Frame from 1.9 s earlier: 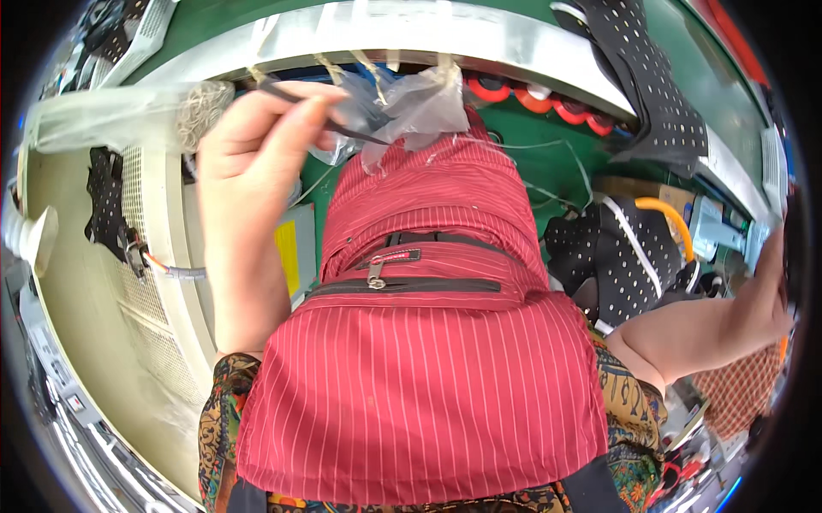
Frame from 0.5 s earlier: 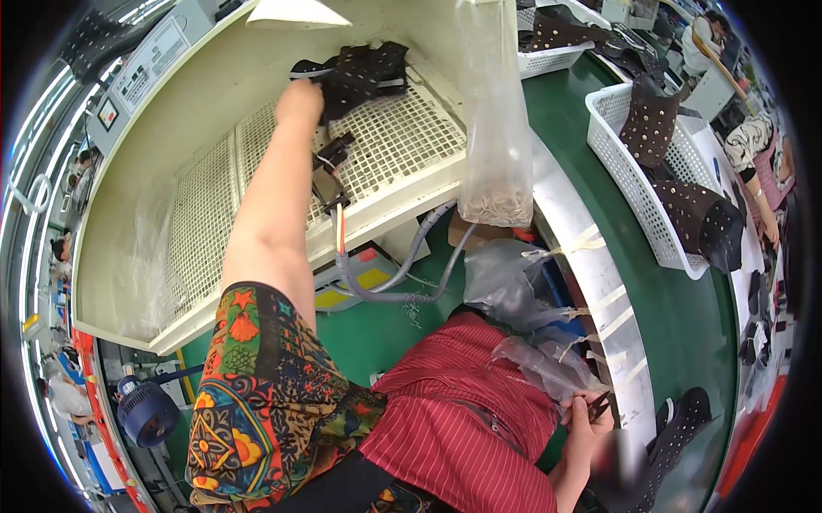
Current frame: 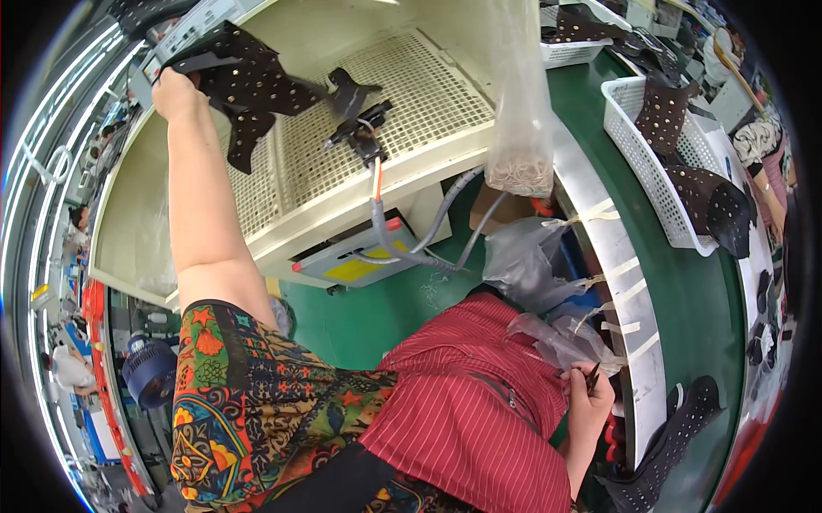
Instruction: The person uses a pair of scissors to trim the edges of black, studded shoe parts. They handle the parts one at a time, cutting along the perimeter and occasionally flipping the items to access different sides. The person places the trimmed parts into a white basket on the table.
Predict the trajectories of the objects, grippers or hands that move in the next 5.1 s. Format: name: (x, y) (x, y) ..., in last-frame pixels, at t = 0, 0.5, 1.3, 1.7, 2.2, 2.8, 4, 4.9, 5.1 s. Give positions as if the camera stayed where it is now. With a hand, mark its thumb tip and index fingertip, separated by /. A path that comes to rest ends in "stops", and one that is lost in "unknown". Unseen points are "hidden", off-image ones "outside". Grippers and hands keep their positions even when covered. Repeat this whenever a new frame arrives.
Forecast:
thread snip scissors: (591, 377) (580, 362) (631, 433) (599, 444) (643, 439) (658, 462) (639, 467) (650, 413) (627, 425)
black studded shoe part: (242, 83) (164, 128) (603, 349) (591, 447) (627, 410) (653, 394) (641, 406) (710, 372) (666, 350)
dark studded shoe part: (344, 94) (231, 199) (268, 215) stops
left hand: (165, 66)/(175, 62) (122, 136)/(123, 145) (568, 288)/(593, 286) (568, 414)/(578, 418) (553, 309)/(563, 298) (554, 376)/(565, 369) (627, 361)/(610, 383) (690, 355)/(719, 344) (625, 329)/(646, 310)
right hand: (575, 373)/(573, 366) (563, 362)/(561, 357) (610, 420)/(611, 413) (580, 435)/(587, 424) (634, 427)/(635, 421) (678, 462)/(687, 449) (613, 446)/(621, 438) (664, 393)/(662, 387) (639, 406)/(639, 401)

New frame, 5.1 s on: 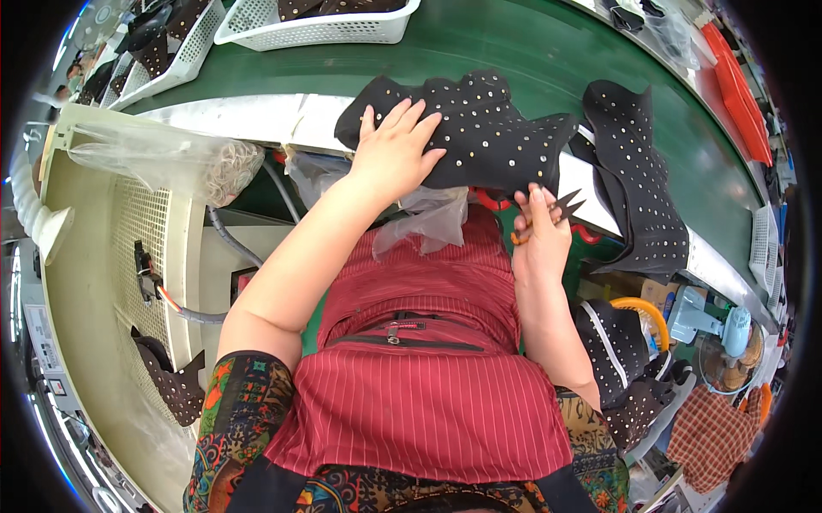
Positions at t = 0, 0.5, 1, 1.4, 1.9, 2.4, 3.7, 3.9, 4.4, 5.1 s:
thread snip scissors: (550, 215) (603, 242) (672, 282) (516, 191) (519, 189) (753, 332) (398, 87) (398, 86) (425, 96) (469, 113)
black studded shoe part: (462, 131) (455, 136) (431, 128) (434, 148) (451, 161) (444, 162) (417, 168) (416, 169) (415, 166) (422, 165)
thin black tape strip: hidden hidden (604, 267) (608, 271) (614, 277) (622, 286) hidden hidden (393, 112) (418, 118)
left hand: (435, 152)/(434, 116) (372, 144)/(369, 120) (478, 180)/(516, 163) (437, 228)/(477, 224) (436, 167)/(437, 124) (439, 171)/(436, 130) (387, 146)/(385, 128) (385, 145)/(380, 128) (379, 141)/(378, 128) (374, 148)/(394, 114)
right hand: (538, 190)/(535, 184) (573, 351)/(572, 354) (664, 263)/(658, 253) (514, 193)/(515, 183) (522, 195)/(524, 184) (704, 335)/(703, 335) (386, 105)/(393, 99) (387, 104)/(394, 98) (409, 116)/(418, 114) (449, 119)/(464, 125)

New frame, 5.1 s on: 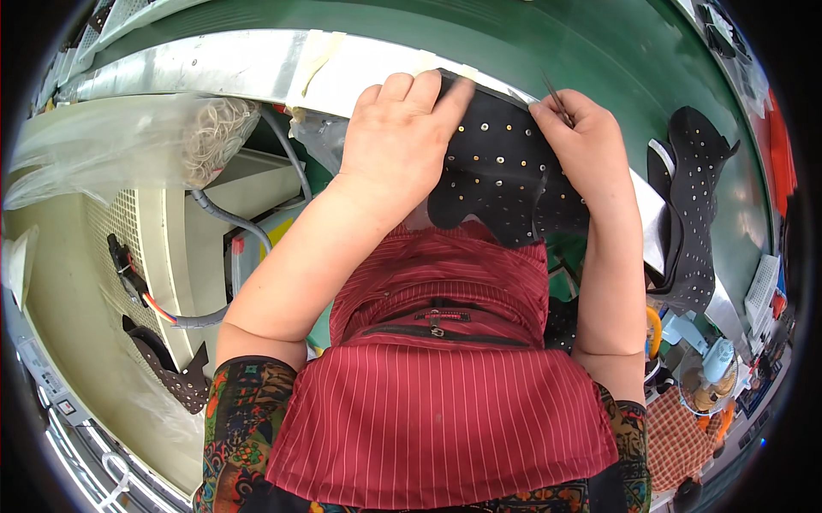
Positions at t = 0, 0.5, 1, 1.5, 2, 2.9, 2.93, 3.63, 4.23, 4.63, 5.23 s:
thread snip scissors: (560, 105) (558, 108) (543, 101) (543, 97) (539, 97) (635, 156) (634, 153) (607, 139) (626, 155) (634, 148) (615, 137)
black studded shoe part: (491, 160) (498, 169) (505, 173) (523, 184) (521, 180) (539, 179) (542, 180) (543, 181) (523, 176) stops
thin black tape strip: (495, 94) (492, 110) (484, 109) (466, 97) (482, 102) (555, 131) (558, 130) (567, 134) (585, 143) stops
left hand: (428, 124)/(464, 83) (449, 162)/(454, 111) (455, 161)/(504, 116) (506, 175)/(522, 132) (499, 176)/(503, 140) (521, 194)/(523, 154) (521, 193)/(524, 153) (533, 197)/(547, 137) (563, 200)/(581, 165) (565, 202)/(577, 174) (585, 177)/(590, 138)
right hand: (537, 107)/(547, 114) (535, 114)/(542, 117) (533, 117)/(544, 119) (535, 116)/(541, 114) (534, 117)/(541, 113) (604, 155)/(606, 158) (603, 153)/(606, 155) (591, 142)/(595, 145) (599, 159)/(600, 160) (613, 151)/(611, 152) (604, 148)/(607, 147)

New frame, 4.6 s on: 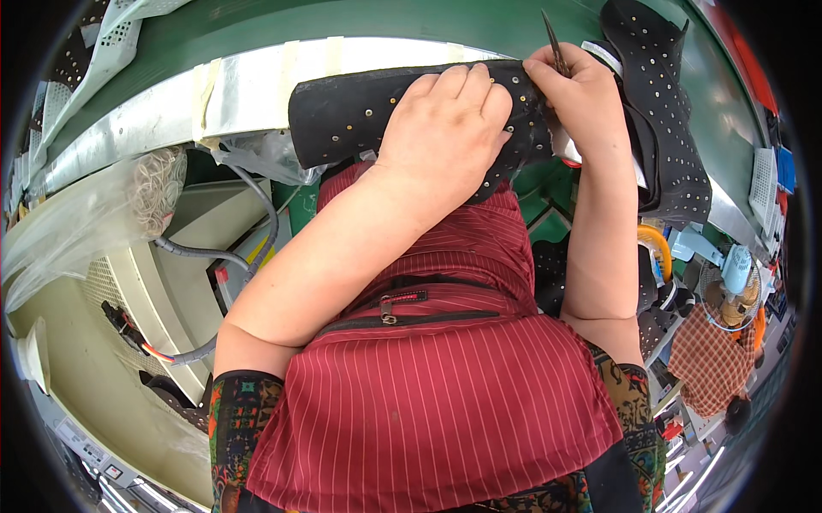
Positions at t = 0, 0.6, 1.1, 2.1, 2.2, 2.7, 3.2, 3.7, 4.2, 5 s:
thread snip scissors: (557, 54) (535, 50) (560, 102) (458, 191) (453, 195) (427, 218) (376, 263) (414, 299) (402, 269) (427, 273)
black studded shoe part: (437, 122) (442, 125) (481, 169) (354, 297) (325, 272) (310, 268) (357, 318) (361, 318) (367, 308) (351, 321)
thin black tape strip: (503, 62) (503, 61) (511, 96) (390, 201) (337, 213) (366, 264) (314, 262) (316, 277) (334, 259) (317, 277)
left hand: (495, 136)/(493, 101) (509, 101)/(499, 58) (499, 101)/(491, 86) (266, 261)/(260, 238) (223, 233)/(216, 216) (224, 259)/(226, 231) (289, 297)/(273, 270) (297, 279)/(287, 246) (328, 275)/(319, 243) (292, 291)/(284, 260)
right hand: (533, 63)/(534, 66) (526, 65)/(532, 64) (524, 103)/(527, 94) (444, 207)/(449, 186) (491, 225)/(496, 215) (490, 286)/(492, 256) (344, 294)/(349, 259) (353, 300)/(345, 303) (381, 262)/(380, 262) (361, 304)/(369, 280)

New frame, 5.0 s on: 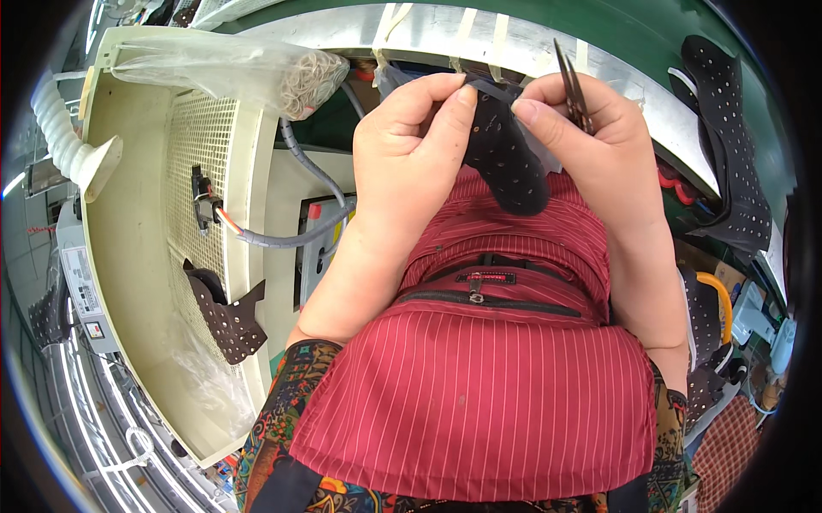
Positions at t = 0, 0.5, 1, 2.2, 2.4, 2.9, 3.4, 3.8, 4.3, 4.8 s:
thread snip scissors: (574, 97) (564, 92) (557, 98) (544, 129) (536, 135) (540, 141) (582, 131) (576, 137) (565, 128) (609, 119)
black studded shoe part: (501, 147) (505, 150) (503, 153) (501, 161) (499, 157) (503, 194) (497, 167) (501, 177) (508, 190) (509, 194)
thin black tape strip: (493, 90) (489, 91) (487, 103) hidden hidden (496, 157) (493, 140) (493, 156) (488, 163) (517, 165)
left hand: (468, 96)/(466, 81) (468, 99)/(473, 84) (463, 101)/(458, 94) (433, 127)/(427, 89) (447, 151)/(453, 78) (473, 170)/(481, 158) (449, 153)/(457, 157) (451, 165)/(459, 170) (470, 173)/(473, 183) (456, 187)/(462, 189)
right hand: (524, 110)/(527, 112) (519, 104)/(529, 111) (516, 107)/(522, 101) (531, 144)/(528, 130) (523, 151)/(527, 135) (516, 155)/(514, 125) (542, 151)/(547, 141) (537, 147)/(535, 136) (515, 156)/(511, 144) (568, 105)/(554, 112)

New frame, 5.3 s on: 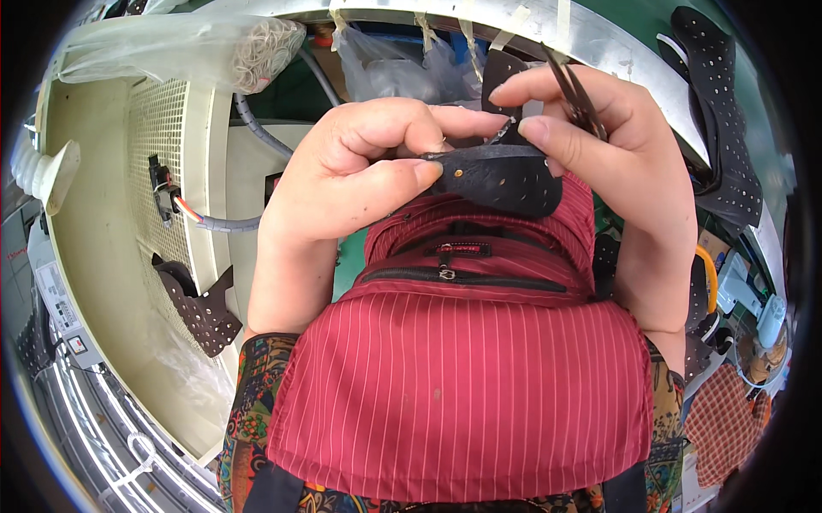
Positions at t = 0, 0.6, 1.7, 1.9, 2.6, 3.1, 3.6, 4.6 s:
thread snip scissors: (578, 100) (600, 92) (576, 75) (565, 71) (520, 99) (492, 125) (576, 107) (566, 85)
black studded shoe part: (495, 177) (493, 170) (477, 132) (480, 132) (469, 137) (457, 142) (471, 140) (479, 147)
thin black tape strip: (488, 153) (499, 139) (468, 101) (466, 102) (453, 122) (470, 115) (485, 109) (474, 110)
left hand: (430, 165)/(431, 178) (429, 169)/(431, 174) (426, 115)/(440, 122) (432, 121)/(442, 125) (432, 149)/(440, 137) (461, 168)/(464, 136) (448, 127)/(463, 105) (456, 133)/(480, 97)
right hand: (528, 129)/(509, 100) (549, 78)/(536, 73) (513, 104)/(519, 97) (508, 94)/(516, 90) (493, 117)/(508, 114) (471, 143)/(492, 135) (536, 124)/(541, 101) (513, 115)/(540, 106)

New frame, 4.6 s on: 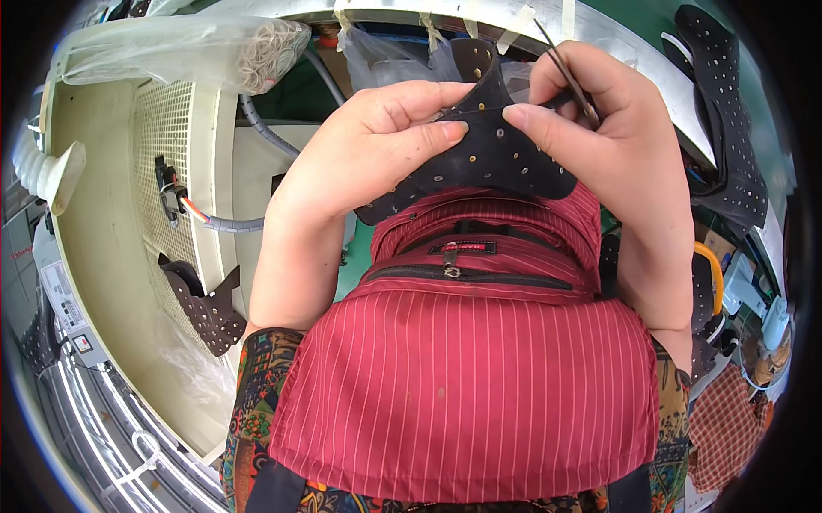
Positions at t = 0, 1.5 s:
thread snip scissors: (573, 85) (513, 99)
left hand: (463, 133)/(487, 97) (471, 138)/(478, 123)
right hand: (520, 115)/(547, 106) (487, 126)/(493, 104)

